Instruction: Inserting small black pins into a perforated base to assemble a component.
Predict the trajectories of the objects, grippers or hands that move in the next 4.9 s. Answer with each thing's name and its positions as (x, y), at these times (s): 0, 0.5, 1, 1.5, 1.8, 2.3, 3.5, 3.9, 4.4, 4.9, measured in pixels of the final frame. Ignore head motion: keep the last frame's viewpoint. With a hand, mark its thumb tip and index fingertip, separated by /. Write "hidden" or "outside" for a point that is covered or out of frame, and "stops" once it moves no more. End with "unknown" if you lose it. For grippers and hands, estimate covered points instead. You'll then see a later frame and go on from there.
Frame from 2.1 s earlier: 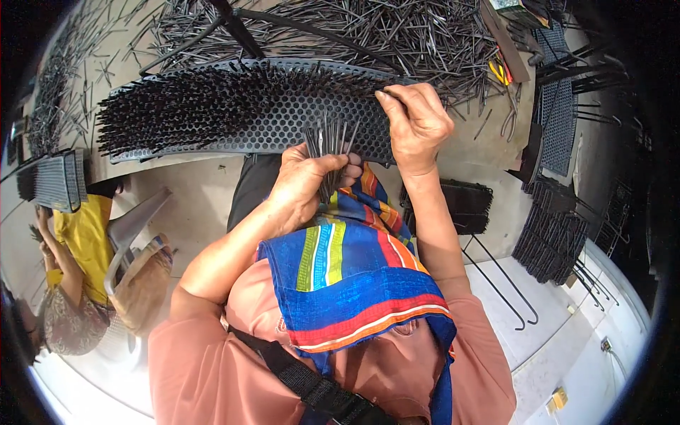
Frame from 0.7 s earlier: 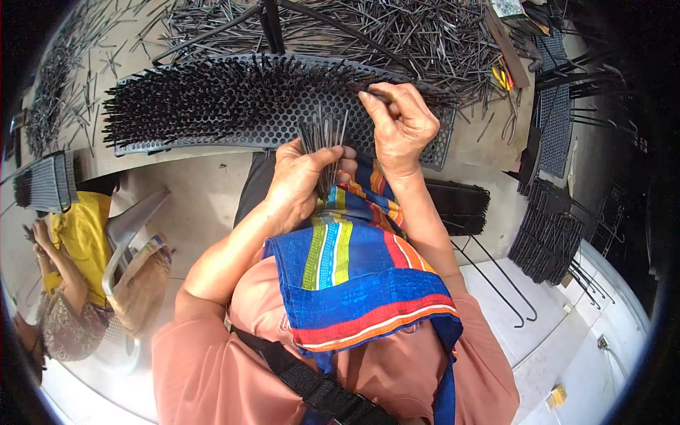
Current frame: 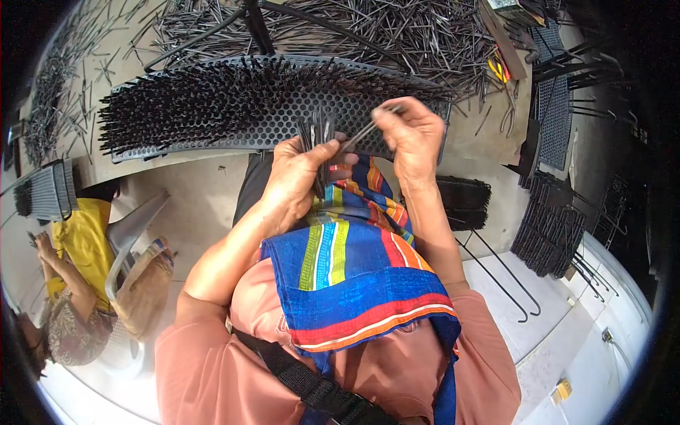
bundle of black pins: (318, 140) (324, 147) (328, 181) (308, 159) (297, 157) (293, 158) (298, 160) (297, 157) (299, 157) (303, 151)
thin black pin: (367, 130) (390, 98) (387, 97) hidden hidden hidden hidden hidden hidden hidden
thin black pin: hidden hidden hidden (334, 149) (331, 152) (320, 92) hidden hidden hidden hidden
thin black pin: hidden hidden hidden hidden hidden hidden (323, 140) (352, 90) (350, 91) hidden
left hand: (338, 144)/(343, 139) (336, 150)/(339, 145) (334, 196)/(344, 188) (327, 163)/(332, 155) (317, 158)/(323, 157) (305, 160)/(312, 151) (316, 163)/(323, 154) (308, 162)/(315, 150) (311, 160)/(317, 151) (314, 154)/(320, 148)
right hand: (374, 116)/(378, 109) (397, 94)/(407, 91) (380, 94)/(386, 90) (344, 129)/(346, 123) (336, 127)/(341, 122) (319, 92)/(323, 86) (314, 132)/(316, 130) (349, 89)/(353, 82) (341, 94)/(343, 85) (335, 96)/(330, 82)

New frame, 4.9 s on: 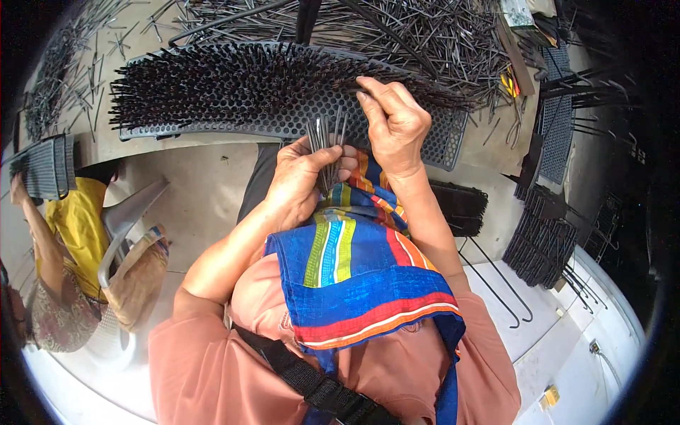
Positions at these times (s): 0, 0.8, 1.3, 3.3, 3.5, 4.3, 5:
bundle of black pins: (326, 145) (330, 147) (332, 152) (345, 146) (345, 145) (356, 139) (363, 144)
thin black pin: hidden hidden hidden (410, 93) (396, 96) hidden hidden
thin black pin: hidden hidden hidden hidden hidden (410, 122) (431, 102)
left hand: (338, 149)/(343, 143) (342, 149)/(348, 139) (346, 160)/(353, 152) (355, 149)/(358, 140) (356, 150)/(358, 143) (365, 144)/(372, 142) (369, 152)/(375, 147)
right hand: (366, 94)/(364, 79) (353, 124)/(364, 100) (394, 104)/(397, 99) (405, 94)/(410, 90) (396, 99)/(401, 91) (421, 113)/(423, 113) (422, 98)/(428, 97)

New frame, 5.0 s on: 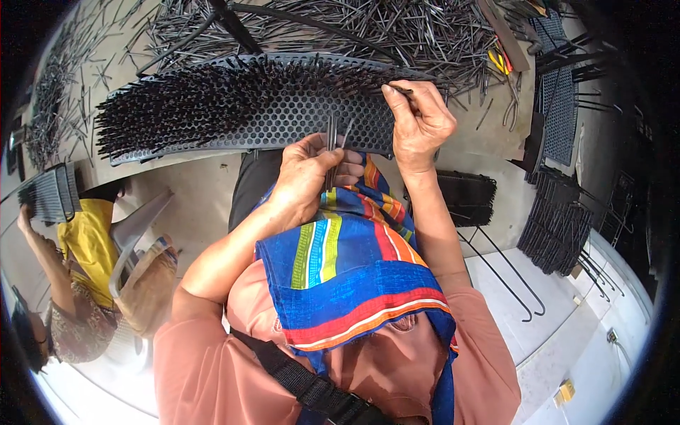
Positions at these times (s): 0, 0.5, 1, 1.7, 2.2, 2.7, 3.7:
thin black pin: hidden hidden (375, 109) (371, 95) hidden hidden hidden
left hand: (340, 151)/(346, 145) (342, 149)/(346, 141) (334, 146)/(346, 143) (336, 146)/(344, 143) (331, 140)/(338, 137) (341, 144)/(348, 141) (350, 135)/(357, 134)
right hand: (387, 86)/(393, 85) (385, 98)/(389, 92) (390, 101)/(394, 94) (373, 97)/(375, 89) (370, 101)/(369, 89) (375, 112)/(376, 103) (401, 99)/(406, 94)

